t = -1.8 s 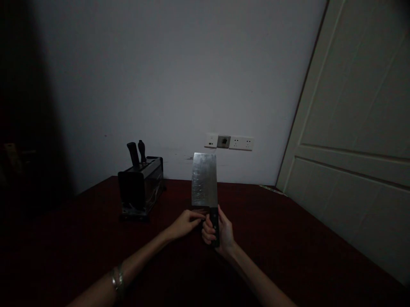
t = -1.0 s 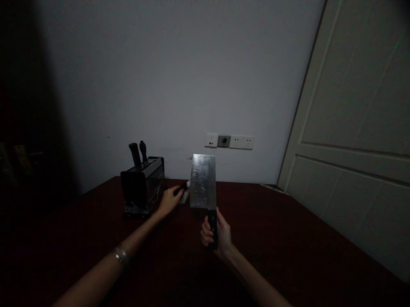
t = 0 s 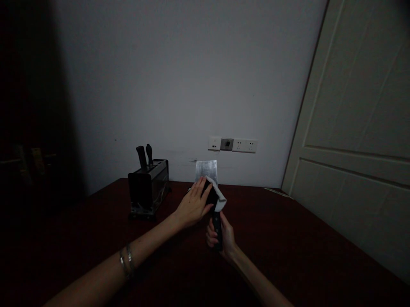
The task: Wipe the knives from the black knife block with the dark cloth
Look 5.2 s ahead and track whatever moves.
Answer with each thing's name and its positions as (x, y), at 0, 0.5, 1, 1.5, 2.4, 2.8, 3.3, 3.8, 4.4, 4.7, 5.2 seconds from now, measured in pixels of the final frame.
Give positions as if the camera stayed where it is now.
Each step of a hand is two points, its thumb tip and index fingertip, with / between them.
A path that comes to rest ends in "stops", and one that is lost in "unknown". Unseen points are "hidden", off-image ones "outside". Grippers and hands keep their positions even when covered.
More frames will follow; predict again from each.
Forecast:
steel cleaver with black handle: (208, 173) (207, 170) (207, 202) (204, 202) (207, 172) (205, 169) (208, 170) (216, 186) (217, 191) (206, 198) (213, 172)
dark cloth with light gray side: (211, 194) (212, 190) (209, 176) (207, 171) (209, 192) (204, 183) (206, 188) (202, 187) (203, 188) (194, 170) (206, 188)
left hand: (212, 204)/(212, 184) (214, 200)/(212, 179) (214, 186)/(212, 167) (211, 178)/(209, 161) (211, 200)/(214, 182) (212, 196)/(219, 181) (217, 197)/(220, 180) (213, 195)/(216, 179) (212, 198)/(216, 183) (204, 177)/(206, 163) (213, 201)/(220, 186)

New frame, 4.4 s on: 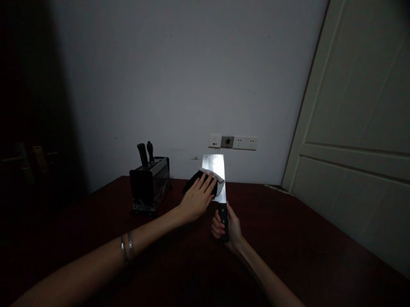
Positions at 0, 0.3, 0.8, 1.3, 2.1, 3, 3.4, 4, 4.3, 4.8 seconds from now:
steel cleaver with black handle: (218, 187) (207, 193) (214, 168) (210, 166) (209, 193) (220, 186) (218, 185) (210, 194) (212, 176) (209, 181)
dark cloth with light gray side: (204, 183) (195, 166) (207, 183) (206, 179) (200, 168) (209, 181) (205, 192) (206, 177) (213, 197) (214, 204)
left hand: (213, 194)/(217, 178) (205, 173)/(207, 159) (214, 196)/(220, 181) (218, 191)/(223, 176) (212, 178)/(215, 163) (210, 195)/(219, 182) (202, 207)/(215, 205) (205, 170)/(212, 170) (202, 194)/(211, 194) (207, 209)/(220, 199)
right hand: (226, 201)/(222, 221) (219, 205)/(216, 227) (224, 201)/(221, 221) (221, 203)/(219, 223) (221, 203)/(218, 225) (228, 200)/(226, 219) (228, 199)/(227, 218) (220, 203)/(219, 223) (225, 199)/(222, 219) (224, 199)/(220, 219)

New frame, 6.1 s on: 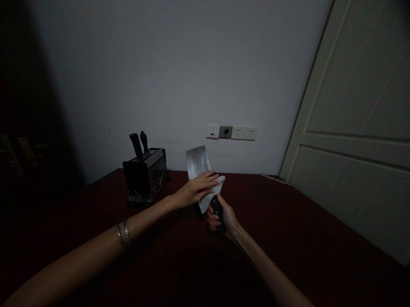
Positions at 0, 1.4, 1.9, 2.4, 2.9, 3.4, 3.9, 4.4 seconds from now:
steel cleaver with black handle: (201, 167) (203, 184) (217, 173) (216, 175) (217, 176) (220, 177) (218, 179) (219, 176)
dark cloth with light gray side: (209, 193) (198, 158) (211, 185) (212, 187) (211, 187) (213, 187) (212, 189) (217, 189)
left hand: (212, 193)/(223, 183) (192, 152)/(194, 148) (210, 187)/(216, 184) (209, 195)/(216, 189) (211, 193)/(216, 191) (213, 191)/(216, 190) (211, 192)/(213, 192) (216, 189)/(219, 189)
right hand: (217, 193)/(212, 212) (206, 199)/(207, 208) (207, 200)/(217, 202) (206, 199)/(217, 201) (207, 201)/(217, 202) (210, 202)/(216, 203) (209, 204)/(215, 205) (210, 202)/(215, 202)

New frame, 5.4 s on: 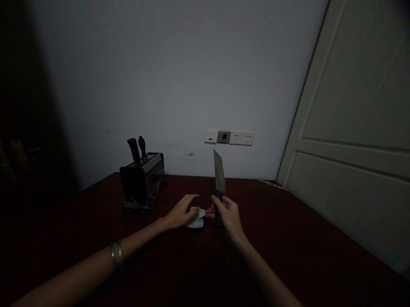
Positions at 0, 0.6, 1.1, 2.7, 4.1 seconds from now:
steel cleaver with black handle: (220, 182) (209, 171) (188, 159) (138, 128) (141, 133)
left hand: (198, 209)/(201, 197) (207, 204)/(219, 189) (183, 165)/(197, 154) (139, 94)/(140, 96) (143, 105)/(144, 104)
right hand: (212, 196)/(214, 203) (210, 175)/(205, 186) (204, 162)/(181, 187) (196, 204)/(189, 215) (195, 202)/(191, 213)

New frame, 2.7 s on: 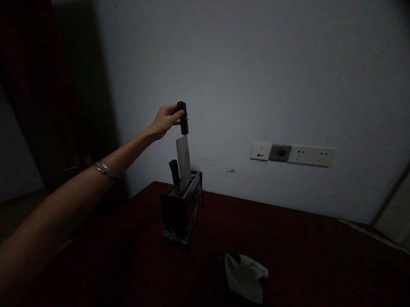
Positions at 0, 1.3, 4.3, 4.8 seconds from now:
steel cleaver with black handle: (183, 152) (185, 156) (187, 171) (187, 171)
honing steel with black handle: hidden hidden (183, 153) (180, 132)
left hand: (185, 112)/(186, 113) (189, 123)/(190, 121) (183, 152)/(189, 148) (178, 104)/(185, 99)

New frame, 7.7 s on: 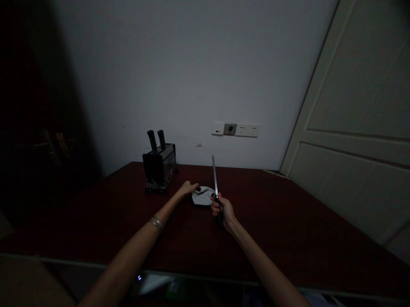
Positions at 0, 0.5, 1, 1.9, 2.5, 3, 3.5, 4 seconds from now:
dark cloth with light gray side: (203, 196) (205, 198) (209, 188) (217, 190) (217, 169) (198, 159) (216, 192) (216, 192)
honing steel with black handle: (217, 189) (217, 187) (214, 188) (213, 179) (215, 186) (210, 187) (215, 186) (214, 185)
left hand: (198, 187)/(194, 190) (201, 193)/(198, 192) (205, 176)/(207, 182) (219, 187)/(217, 189) (218, 164)/(219, 167) (199, 154)/(203, 155) (213, 193)/(213, 191) (217, 192)/(215, 192)

